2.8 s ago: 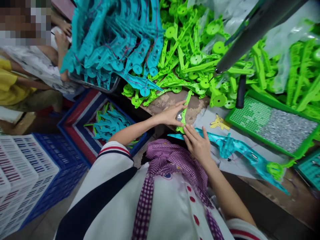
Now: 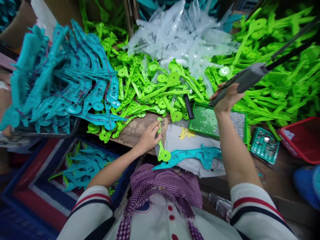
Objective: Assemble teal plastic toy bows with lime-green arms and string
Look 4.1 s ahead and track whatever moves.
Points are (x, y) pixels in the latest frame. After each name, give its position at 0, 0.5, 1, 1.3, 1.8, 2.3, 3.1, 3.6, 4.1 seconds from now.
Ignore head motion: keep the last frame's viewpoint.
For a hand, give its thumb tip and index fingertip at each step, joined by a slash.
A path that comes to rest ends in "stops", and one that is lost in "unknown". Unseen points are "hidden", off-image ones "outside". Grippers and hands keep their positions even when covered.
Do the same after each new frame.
grey electric screwdriver: (240, 81) (240, 82) (237, 97) (176, 91) (165, 95) (158, 95) (241, 84) (238, 84) (262, 94)
left hand: (159, 133)/(162, 128) (159, 133)/(162, 128) (160, 134)/(163, 128) (161, 134)/(162, 129) (161, 134)/(163, 129) (162, 134)/(163, 129) (159, 134)/(162, 129) (159, 134)/(161, 128) (158, 139)/(153, 130)
right hand: (239, 81)/(222, 87) (244, 80)/(219, 88) (283, 88)/(222, 88) (178, 95)/(165, 97) (165, 98)/(159, 101) (156, 99)/(156, 102) (243, 79)/(224, 88) (240, 82)/(221, 90) (291, 97)/(235, 89)

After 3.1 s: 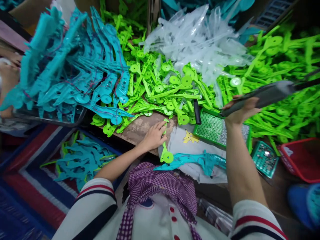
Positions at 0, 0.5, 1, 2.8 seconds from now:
grey electric screwdriver: (260, 97) (253, 96) (281, 110) (269, 123)
lime-green bow arm: (165, 144) (164, 142) (166, 143) (161, 135)
left hand: (164, 134)/(167, 130) (164, 135)/(167, 129) (163, 139)/(159, 130) (158, 135)/(154, 126)
right hand: (261, 93)/(237, 98) (256, 95)/(233, 100) (311, 116)/(251, 100) (260, 117)/(236, 116)

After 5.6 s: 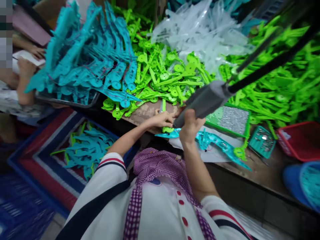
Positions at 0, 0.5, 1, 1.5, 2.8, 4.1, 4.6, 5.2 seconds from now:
grey electric screwdriver: (204, 102) (185, 100) (213, 38) stops
lime-green bow arm: hidden hidden (161, 117) (160, 112) (167, 113) stops
teal bow body: (204, 138) (204, 138) (204, 138) (193, 137) (236, 147) stops
thin dark string: hidden hidden hidden hidden (243, 151) (234, 148) (232, 140) (234, 151)
right hand: (185, 109)/(178, 109) (177, 111)/(180, 103) (187, 126)/(202, 111) (155, 136)/(153, 127) (258, 149)/(251, 149) (247, 157)/(238, 153) (232, 145)/(224, 144) (238, 152)/(233, 151)

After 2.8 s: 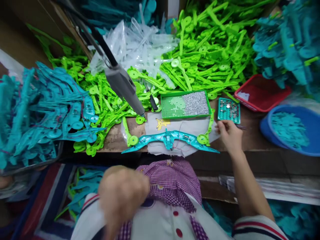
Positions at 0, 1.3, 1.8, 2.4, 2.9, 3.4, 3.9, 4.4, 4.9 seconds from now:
thin dark string: (213, 131) (200, 134) (193, 128) (201, 136) (195, 127) (194, 128) (206, 125) stops
right hand: (221, 124)/(219, 126) (213, 137)/(208, 136) (194, 133)/(189, 134) (202, 137)/(202, 136) (196, 123)/(197, 122) (195, 127)/(195, 126) (211, 128)/(211, 128) (215, 125)/(214, 125) (212, 126)/(212, 127)

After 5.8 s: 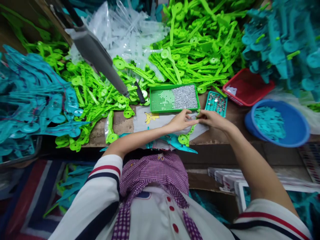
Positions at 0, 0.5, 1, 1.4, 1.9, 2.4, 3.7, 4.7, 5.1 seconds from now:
lime-green bow arm: (191, 131) (194, 125) (192, 132) (191, 131) (190, 131) (191, 130) (193, 128) stops
thin dark string: (190, 119) (169, 125) (168, 124) (161, 122) (159, 122) (160, 122) (162, 124) stops
left hand: (195, 123)/(192, 115) (198, 133)/(202, 125) (198, 129)/(200, 133) (190, 127)/(195, 128) (185, 125)/(188, 127) (191, 129)/(189, 130) (190, 130)/(188, 132) (191, 131)/(188, 132) (191, 131)/(190, 130)
right hand: (195, 122)/(198, 120) (195, 122)/(198, 120) (196, 122)/(199, 120) (195, 122)/(198, 119) (196, 122)/(198, 119) (196, 121)/(198, 120) (196, 121)/(198, 120) (191, 130)/(192, 127) (196, 129)/(194, 126)

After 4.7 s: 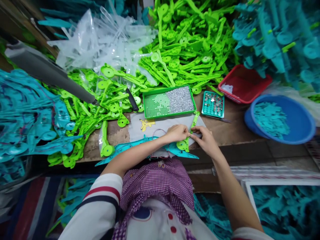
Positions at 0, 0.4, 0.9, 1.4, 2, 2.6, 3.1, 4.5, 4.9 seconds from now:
left hand: (190, 135)/(187, 136) (190, 135)/(189, 133) (188, 136)/(189, 137) (188, 136)/(192, 133) (187, 139)/(187, 138) (184, 137)/(189, 134) (185, 134)/(187, 135) (181, 144)/(185, 143) (174, 143)/(181, 142)

